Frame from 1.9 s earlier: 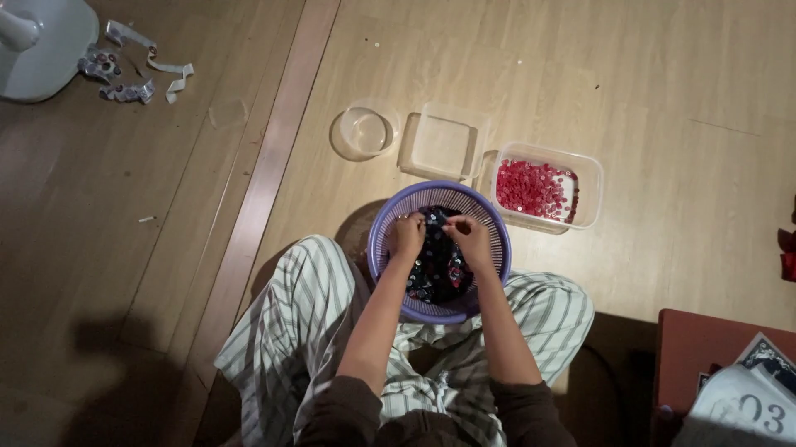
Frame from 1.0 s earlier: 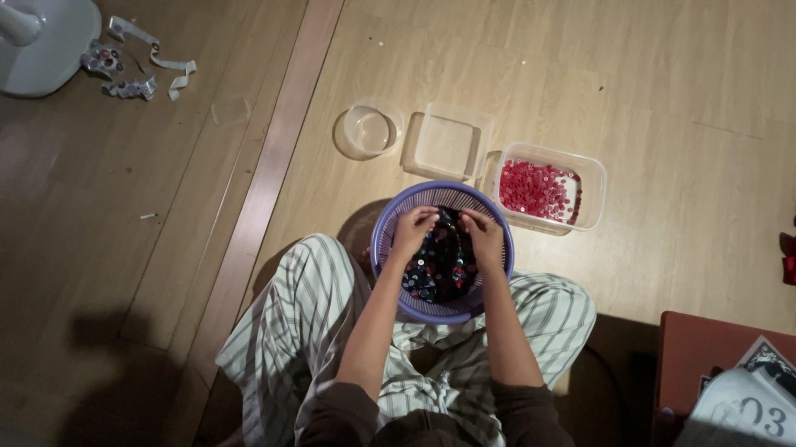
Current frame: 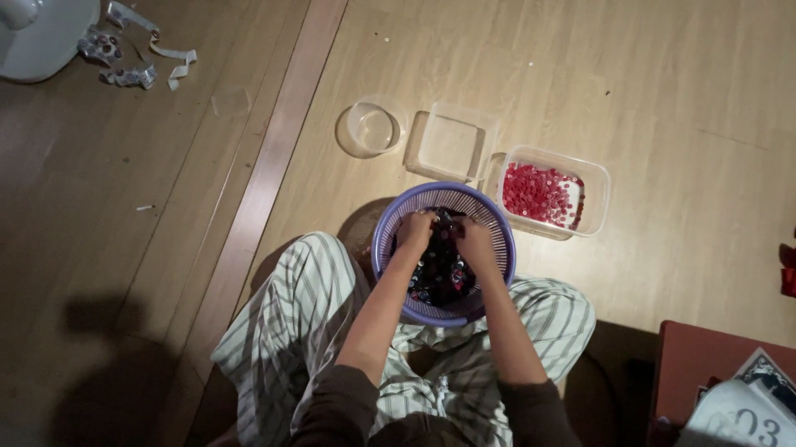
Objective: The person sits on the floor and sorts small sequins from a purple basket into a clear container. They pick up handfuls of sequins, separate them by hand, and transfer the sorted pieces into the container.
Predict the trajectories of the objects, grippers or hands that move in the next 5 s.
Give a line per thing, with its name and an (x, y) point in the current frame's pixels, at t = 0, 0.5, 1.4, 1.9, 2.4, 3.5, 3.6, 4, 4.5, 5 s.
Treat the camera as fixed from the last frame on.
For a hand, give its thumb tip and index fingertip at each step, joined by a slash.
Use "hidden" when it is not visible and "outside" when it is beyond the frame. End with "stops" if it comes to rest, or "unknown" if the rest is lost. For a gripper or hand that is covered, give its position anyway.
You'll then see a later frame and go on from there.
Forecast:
bunch of dark mixed sequins: (442, 261) (442, 261) (442, 261) (442, 261) (443, 251) (443, 231) (443, 232) (443, 236) (443, 241) (441, 255)
left hand: (438, 218)/(434, 224) (431, 229)/(437, 224) (535, 197)/(536, 176) (462, 222)/(462, 210) (429, 277)/(423, 245) (451, 232)/(429, 209) (446, 218)/(430, 206) (425, 209)/(410, 208) (429, 215)/(428, 213) (438, 225)/(444, 221)
right hand: (455, 231)/(456, 220) (440, 231)/(439, 225) (460, 236)/(466, 234) (541, 202)/(547, 195) (443, 286)/(451, 268) (434, 227)/(444, 230) (442, 212)/(451, 214) (465, 215)/(472, 210) (462, 211)/(466, 211) (455, 213)/(455, 211)

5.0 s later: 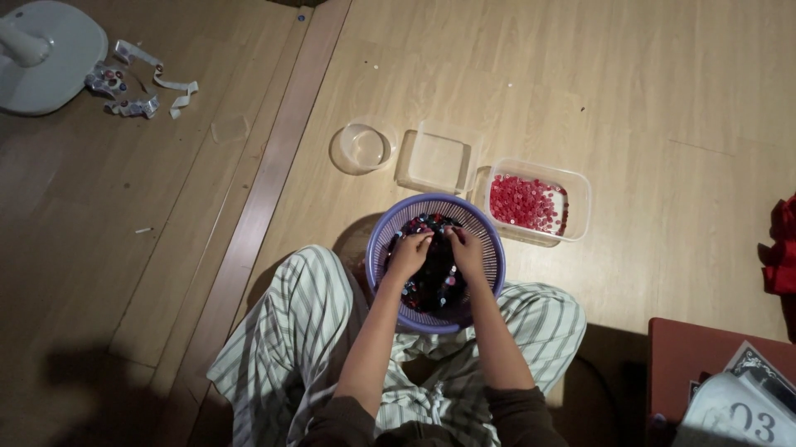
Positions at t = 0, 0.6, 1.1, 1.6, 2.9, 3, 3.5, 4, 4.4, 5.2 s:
left hand: (431, 239)/(437, 235) (430, 239)/(432, 232) (429, 238)/(433, 228) (429, 237)/(437, 223) (443, 217)/(444, 218) (439, 220)/(441, 219) (436, 222)/(440, 225) (425, 226)/(426, 229) (445, 237)/(443, 234) (443, 240)/(443, 234)
right hand: (447, 226)/(447, 225) (433, 233)/(438, 232) (432, 237)/(434, 233) (436, 231)/(438, 229) (543, 212)/(547, 203) (524, 216)/(526, 207) (456, 229)/(450, 223) (449, 235)/(450, 230) (445, 240)/(447, 233) (448, 237)/(443, 234)

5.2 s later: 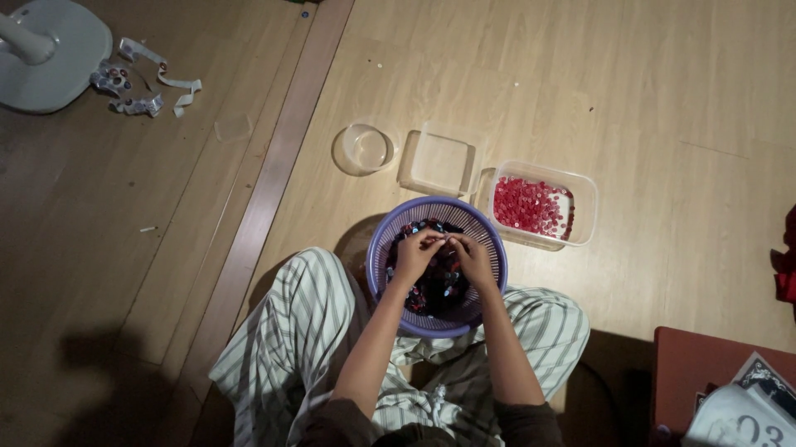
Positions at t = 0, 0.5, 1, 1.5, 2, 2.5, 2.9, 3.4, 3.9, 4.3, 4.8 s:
left hand: (445, 241)/(444, 235) (445, 237)/(443, 233) (445, 240)/(442, 235) (446, 237)/(443, 233) (449, 239)/(449, 234) (445, 238)/(446, 234) (425, 228)/(429, 219) (428, 258)/(422, 230) (431, 295)/(428, 264) (438, 310)/(423, 276) (441, 300)/(432, 255)
right hand: (450, 238)/(445, 235) (451, 237)/(446, 233) (449, 238)/(445, 232) (447, 239)/(444, 236) (450, 240)/(448, 233) (444, 242)/(441, 234) (462, 233)/(458, 229) (525, 211)/(529, 202) (434, 283)/(434, 265) (429, 306)/(430, 285) (436, 290)/(436, 265)

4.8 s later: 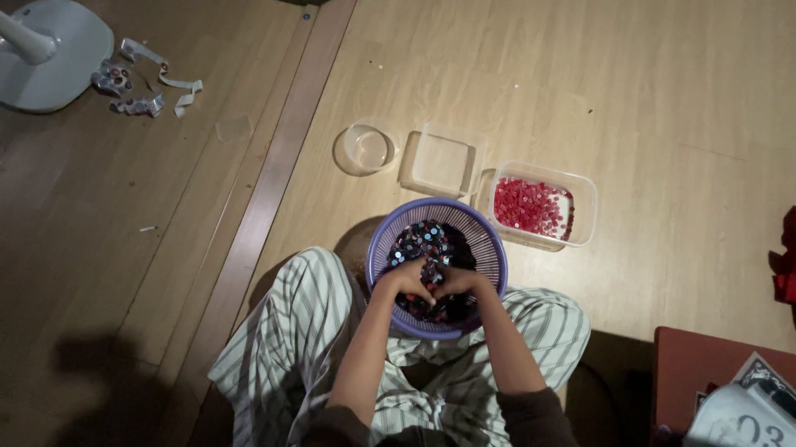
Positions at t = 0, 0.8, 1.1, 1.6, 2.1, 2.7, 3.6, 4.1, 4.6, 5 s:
left hand: (438, 306)/(429, 261) (429, 221)/(420, 228) (409, 215)/(426, 227) (417, 225)/(422, 224) (428, 254)/(418, 234) (428, 259)/(439, 255) (438, 251)/(435, 256) (439, 258)/(436, 257) (432, 243)/(433, 238) (443, 252)/(446, 247)
right hand: (433, 296)/(433, 271) (445, 242)/(452, 245) (454, 239)/(455, 234) (459, 243)/(457, 236) (458, 247)/(457, 239) (459, 256)/(457, 247) (447, 252)/(450, 241) (441, 251)/(443, 241) (445, 241)/(447, 233) (459, 241)/(464, 238)

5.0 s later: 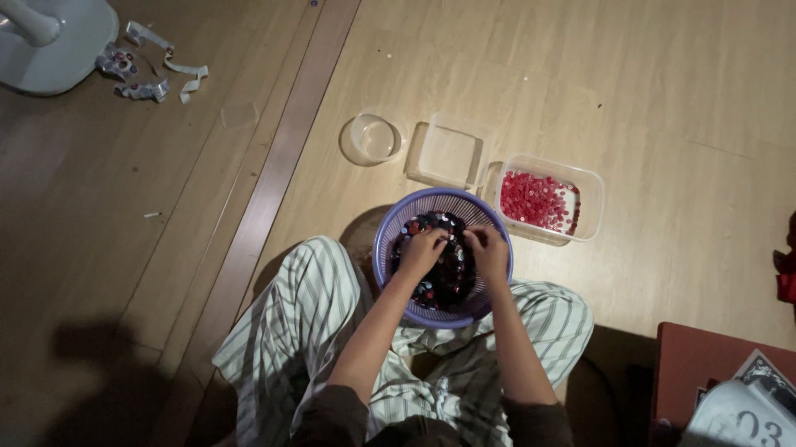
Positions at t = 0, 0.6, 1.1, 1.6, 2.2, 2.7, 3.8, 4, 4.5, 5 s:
left hand: (446, 242)/(449, 237) (523, 204)/(524, 189) (432, 274)/(429, 267) (430, 307)/(425, 274) (434, 218)/(415, 224) (422, 220)/(424, 235) (425, 260)/(418, 254) (426, 246)/(421, 253) (422, 254)/(421, 245) (426, 248)/(424, 243)
right hand: (463, 231)/(468, 228) (540, 224)/(543, 217) (442, 289)/(454, 287) (429, 302)/(442, 293) (452, 225)/(451, 219) (468, 223)/(467, 214) (449, 235)/(453, 229) (454, 229)/(459, 227) stops

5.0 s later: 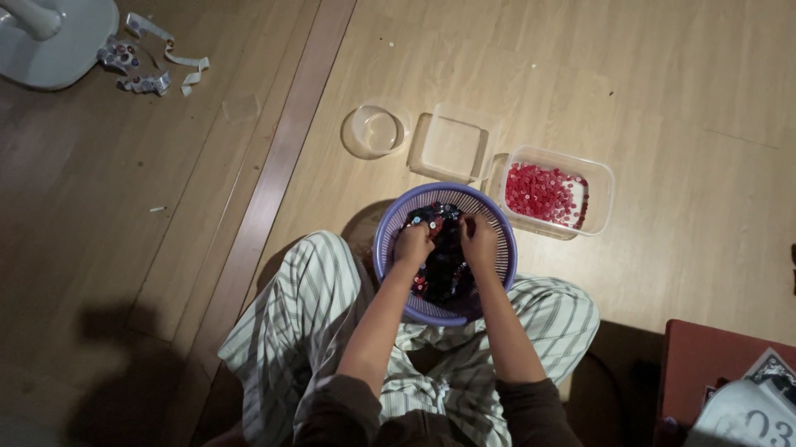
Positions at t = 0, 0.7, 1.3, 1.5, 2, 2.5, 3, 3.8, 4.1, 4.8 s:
left hand: (429, 241)/(427, 236) (445, 221)/(446, 214) (443, 221)/(445, 215) (445, 221)/(446, 214) (443, 220)/(444, 212) (527, 203)/(531, 184) (432, 290)/(431, 270) (443, 226)/(433, 222) (430, 210)/(443, 211) (443, 228)/(444, 223)
right hand: (462, 220)/(465, 217) (461, 214)/(460, 210) (466, 215)/(466, 212) (459, 217)/(458, 211) (536, 197)/(550, 183) (461, 241)/(466, 228) (430, 284)/(443, 279) (448, 234)/(452, 230) (464, 217)/(474, 220) (478, 212)/(477, 217)

